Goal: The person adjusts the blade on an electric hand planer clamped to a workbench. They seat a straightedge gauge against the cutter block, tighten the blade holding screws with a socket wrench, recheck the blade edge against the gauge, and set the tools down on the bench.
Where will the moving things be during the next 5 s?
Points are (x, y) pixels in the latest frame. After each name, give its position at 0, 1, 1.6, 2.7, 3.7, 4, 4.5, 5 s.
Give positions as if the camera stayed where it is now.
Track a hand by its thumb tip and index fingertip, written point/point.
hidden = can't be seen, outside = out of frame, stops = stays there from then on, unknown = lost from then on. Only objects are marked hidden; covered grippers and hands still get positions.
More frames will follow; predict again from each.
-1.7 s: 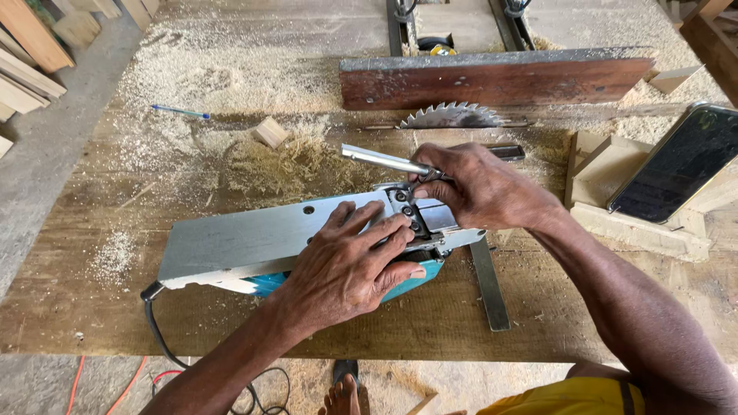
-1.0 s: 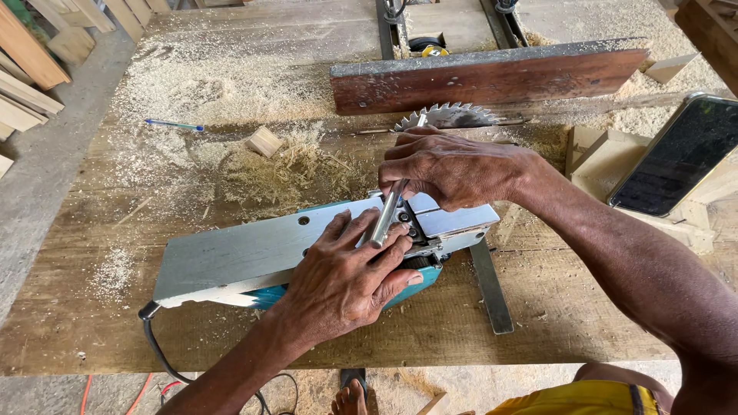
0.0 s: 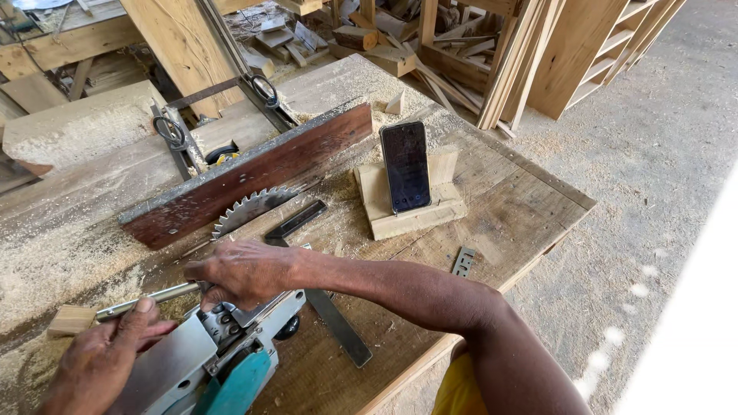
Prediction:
chrome T-handle socket wrench: (194, 287) (193, 286) (181, 285) (172, 290) (150, 284) (166, 281) (162, 285) (162, 287)
teal and silver electric hand planer: (173, 363) (173, 363) (173, 363) (173, 363) (57, 399) (85, 393) outside outside
left hand: (156, 285)/(166, 304) (176, 279)/(172, 327) (166, 296)/(172, 324) (123, 323)/(107, 326) (85, 296)/(122, 303) (98, 294)/(133, 292) (82, 293)/(117, 300) (87, 289)/(114, 295)
right hand: (186, 323)/(178, 285) (168, 312)/(180, 276) (188, 301)/(185, 293) (147, 311)/(133, 283) (150, 299)/(144, 280) (160, 297)/(157, 277) (171, 305)/(171, 283) (166, 303)/(168, 283)

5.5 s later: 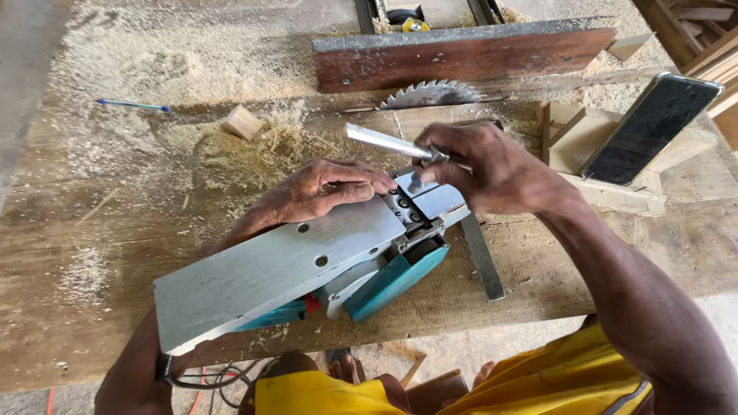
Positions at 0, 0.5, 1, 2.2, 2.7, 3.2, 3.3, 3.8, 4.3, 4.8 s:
chrome T-handle socket wrench: (424, 154) (422, 199) (414, 189) (414, 198) (427, 186) (427, 185) (426, 185) (409, 154) (396, 160) (397, 157)
teal and silver electric hand planer: (317, 254) (317, 248) (314, 250) (361, 246) (318, 247) stops
left hand: (386, 196)/(406, 189) (385, 197)/(401, 190) (385, 207)/(404, 190) (351, 178)/(370, 176) (356, 170)/(365, 179) (356, 159)/(366, 170) (355, 163)/(367, 174) (372, 199)/(383, 191) (370, 200)/(380, 189) (368, 167)/(375, 167)
right hand: (417, 167)/(418, 168) (426, 210)/(409, 201) (417, 204)/(413, 195) (433, 226)/(417, 201) (427, 201)/(416, 191) (423, 196)/(420, 185) (422, 199)/(424, 190) (408, 171)/(408, 160) (402, 173)/(392, 161) (391, 177)/(401, 166)

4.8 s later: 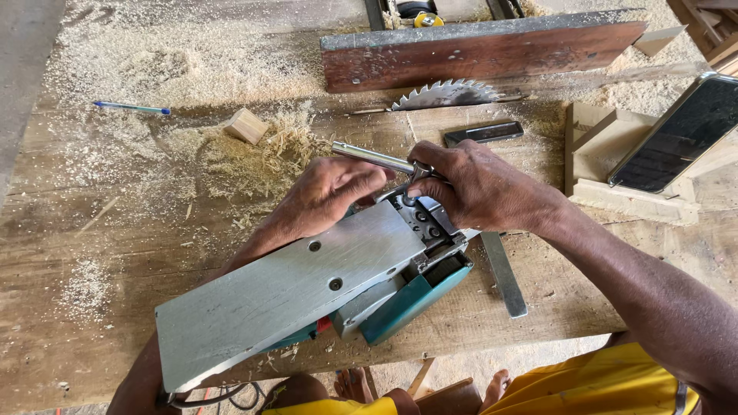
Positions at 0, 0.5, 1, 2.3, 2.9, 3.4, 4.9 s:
chrome T-handle socket wrench: (416, 171) (421, 170) (425, 173) (425, 175) (436, 166) (449, 209) (450, 206)
left hand: (384, 180)/(390, 179) (368, 153)/(384, 173) (374, 153)/(377, 168) (377, 142)/(385, 162) (400, 212)/(410, 196) (396, 208)/(406, 208) (383, 174)/(397, 175)
right hand: (410, 193)/(420, 179) (456, 194)/(429, 167) (450, 192)/(430, 171) (456, 205)/(438, 174) (422, 184)/(428, 176) (444, 234)/(432, 205) (454, 221)/(434, 217)

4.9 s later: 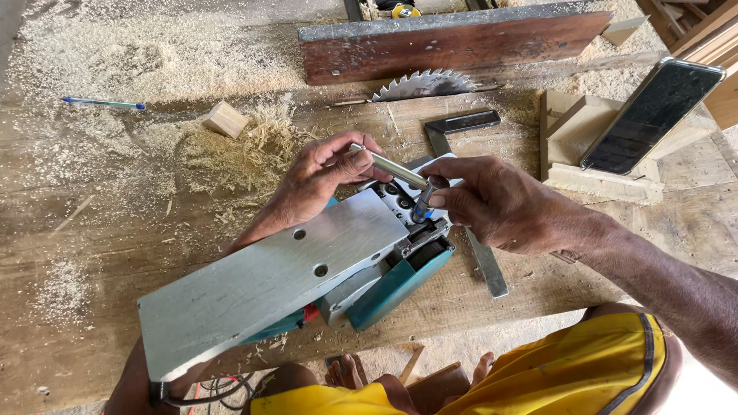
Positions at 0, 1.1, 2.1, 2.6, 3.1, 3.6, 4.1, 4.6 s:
chrome T-handle socket wrench: (429, 187) (415, 176) (415, 174) (415, 171) (416, 176) (585, 141) (566, 191) (544, 201)
teal and silver electric hand planer: (314, 262) (316, 261) (317, 263) (316, 262) (312, 267) (363, 223) (368, 221) (404, 261)
left hand: (364, 158)/(377, 160) (377, 198)/(386, 190) (368, 179)/(378, 170) (362, 166)/(365, 162) (363, 161)/(368, 158) (309, 191)/(308, 165) (380, 259)/(392, 231) (432, 289)/(470, 265)
right hand: (432, 200)/(414, 198) (422, 191)/(415, 184) (411, 200)/(420, 182) (409, 194)/(425, 175) (401, 189)/(430, 175) (563, 126)/(548, 155) (562, 172)/(550, 186) (536, 194)/(541, 172)

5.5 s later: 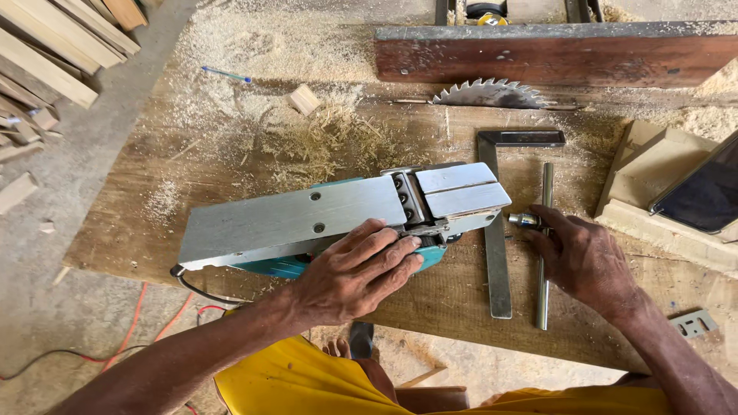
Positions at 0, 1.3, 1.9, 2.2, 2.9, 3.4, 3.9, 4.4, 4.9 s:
slotted steel planer blade: (692, 325) (692, 325) (692, 325) (692, 325) (692, 325) (692, 325) (676, 342) (683, 335) (699, 332)
teal and silver electric hand planer: (334, 221) (332, 222) (331, 222) (329, 223) (308, 231) (312, 225) (326, 216) (349, 211) (353, 204)
left hand: (402, 277)/(417, 258) (394, 274)/(405, 253) (397, 274)/(406, 259) (403, 274)/(420, 251) (400, 272)/(409, 259) (378, 275)/(389, 266) (351, 273)/(356, 264) (382, 272)/(389, 263) (381, 271)/(393, 258)
right hand: (530, 236)/(532, 210) (518, 227)/(520, 204) (522, 230)/(522, 207) (525, 231)/(527, 208) (534, 236)/(535, 221) (641, 228)/(635, 223) (656, 354)/(719, 320) (674, 350)/(686, 338) (679, 354)/(676, 348)

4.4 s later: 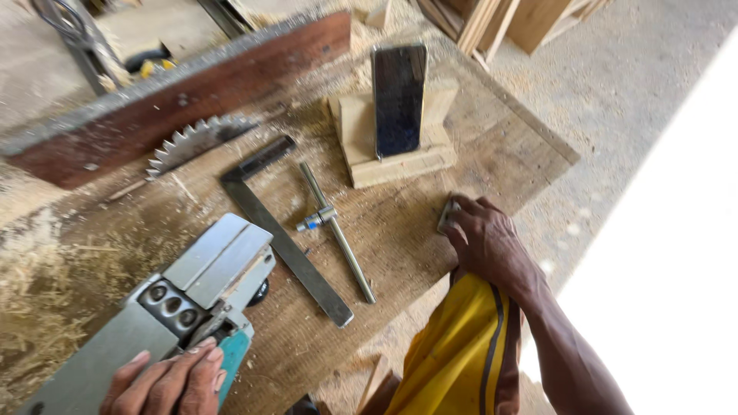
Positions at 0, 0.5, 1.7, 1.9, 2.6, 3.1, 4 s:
slotted steel planer blade: (447, 214) (459, 209) (302, 163) (231, 172) (279, 190) (287, 179) (314, 169)
teal and silver electric hand planer: (144, 334) (150, 319) (157, 349) stops
left hand: (216, 369)/(212, 358) (224, 361)/(224, 341) unknown
right hand: (445, 233)/(445, 219) (451, 230)/(449, 227) (373, 118)/(364, 145) (313, 126)/(311, 157) (334, 175)/(315, 179) (329, 192)/(310, 187) (350, 172)/(337, 164)

